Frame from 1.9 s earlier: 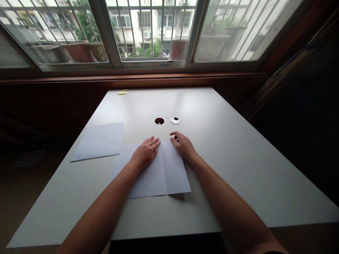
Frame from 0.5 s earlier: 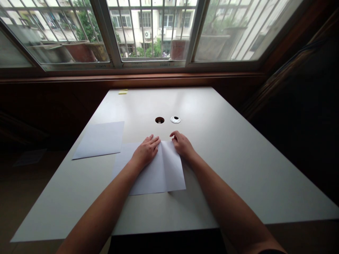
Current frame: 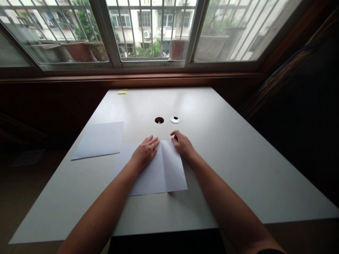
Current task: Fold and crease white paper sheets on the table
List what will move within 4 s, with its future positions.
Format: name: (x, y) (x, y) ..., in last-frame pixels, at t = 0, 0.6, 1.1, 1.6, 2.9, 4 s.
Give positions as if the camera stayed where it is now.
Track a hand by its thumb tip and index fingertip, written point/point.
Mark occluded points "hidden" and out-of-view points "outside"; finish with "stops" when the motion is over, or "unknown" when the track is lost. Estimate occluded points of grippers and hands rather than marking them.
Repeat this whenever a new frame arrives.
creased white paper sheet: (153, 167) (153, 167) (153, 167) (152, 166) (150, 161) (148, 161)

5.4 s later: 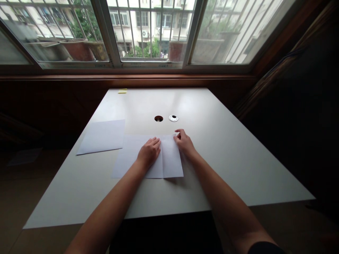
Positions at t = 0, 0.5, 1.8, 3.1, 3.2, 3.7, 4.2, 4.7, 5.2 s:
left hand: (159, 147)/(163, 142) (160, 146)/(163, 142) (161, 147)/(163, 144) (161, 151)/(164, 142) (161, 151)/(164, 142) (159, 151)/(162, 142) (159, 154)/(163, 149) stops
right hand: (176, 137)/(175, 132) (178, 139)/(175, 133) (178, 141)/(176, 134) (177, 144)/(176, 137) (177, 144)/(176, 138) (178, 144)/(178, 137) (177, 146)/(177, 139) stops

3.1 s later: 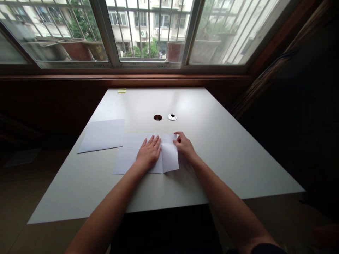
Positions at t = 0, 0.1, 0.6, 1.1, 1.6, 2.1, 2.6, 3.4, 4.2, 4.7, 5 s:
creased white paper sheet: (148, 152) (148, 152) (148, 152) (148, 152) (148, 152) (148, 152) (148, 152) (164, 147) (161, 141) stops
left hand: (160, 148)/(163, 139) (160, 148)/(163, 139) (158, 148)/(161, 140) (158, 151)/(162, 146) (158, 151)/(162, 146) (159, 150)/(162, 146) (157, 150)/(161, 145) (176, 180)/(173, 162) (155, 148)/(155, 147) (150, 144)/(143, 138) (163, 154)/(168, 150)
right hand: (175, 141)/(174, 135) (176, 141)/(174, 135) (176, 141)/(176, 134) (175, 143)/(175, 136) (176, 145)/(175, 138) (176, 145)/(175, 138) (175, 145)/(176, 138) (190, 137)/(190, 135) (178, 149)/(176, 144) (179, 148)/(178, 147) (175, 150)/(173, 150)

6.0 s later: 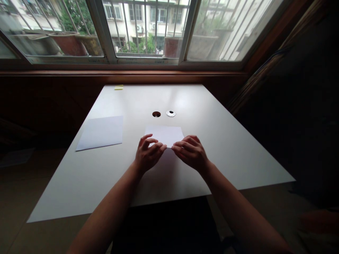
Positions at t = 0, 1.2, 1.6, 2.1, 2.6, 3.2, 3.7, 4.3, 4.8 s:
creased white paper sheet: (165, 136) (176, 134) (170, 137) (171, 136) (167, 139) (160, 141) (148, 142) (150, 149) (158, 149)
left hand: (163, 149)/(167, 148) (148, 141)/(150, 140) (160, 151)/(163, 147) (154, 146)/(158, 144) (150, 142)/(153, 137) (154, 145)/(157, 140) (151, 140)/(148, 130) (161, 139)/(164, 132) (164, 140)/(167, 136)
right hand: (176, 150)/(172, 150) (192, 147)/(189, 146) (180, 151)/(177, 150) (183, 150)/(180, 148) (179, 155)/(175, 154) (180, 147)/(178, 144) (170, 147)/(165, 141) (176, 132)/(173, 130) (178, 140)/(182, 127)

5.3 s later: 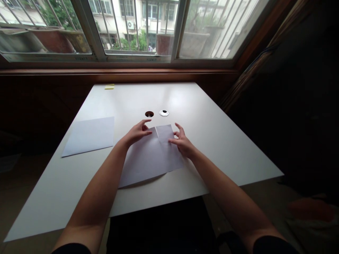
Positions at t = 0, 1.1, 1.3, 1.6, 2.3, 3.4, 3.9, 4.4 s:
left hand: (153, 132)/(152, 121) (150, 132)/(152, 125) (149, 131)/(152, 125) (153, 143)/(158, 137) (150, 143)/(154, 133) (152, 146)/(158, 141) (151, 147)/(156, 141) (148, 144)/(152, 138)
right hand: (169, 140)/(176, 124) (161, 145)/(159, 145) (161, 144)/(159, 145) (161, 144)/(160, 145) (159, 144)/(159, 145) (167, 138)/(170, 129) (166, 138)/(169, 130) (169, 135)/(170, 129)

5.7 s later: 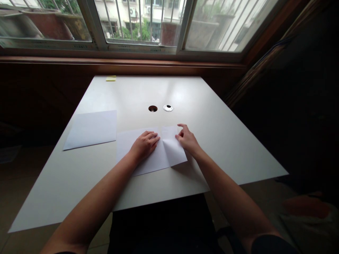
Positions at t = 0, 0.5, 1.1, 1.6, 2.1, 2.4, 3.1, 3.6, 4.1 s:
left hand: (157, 142)/(161, 139) (158, 142)/(162, 140) (159, 148)/(162, 144) (163, 151)/(164, 141) (162, 150)/(163, 139) (162, 151)/(163, 140) (162, 152)/(166, 146) (164, 153)/(166, 143) (164, 153)/(166, 142)
right hand: (178, 136)/(178, 126) (178, 136)/(179, 126) (178, 139)/(178, 128) (180, 139)/(179, 129) (181, 140)/(181, 130) (181, 140)/(181, 130) (181, 143)/(181, 133) (181, 139)/(181, 131) (183, 141)/(183, 132)

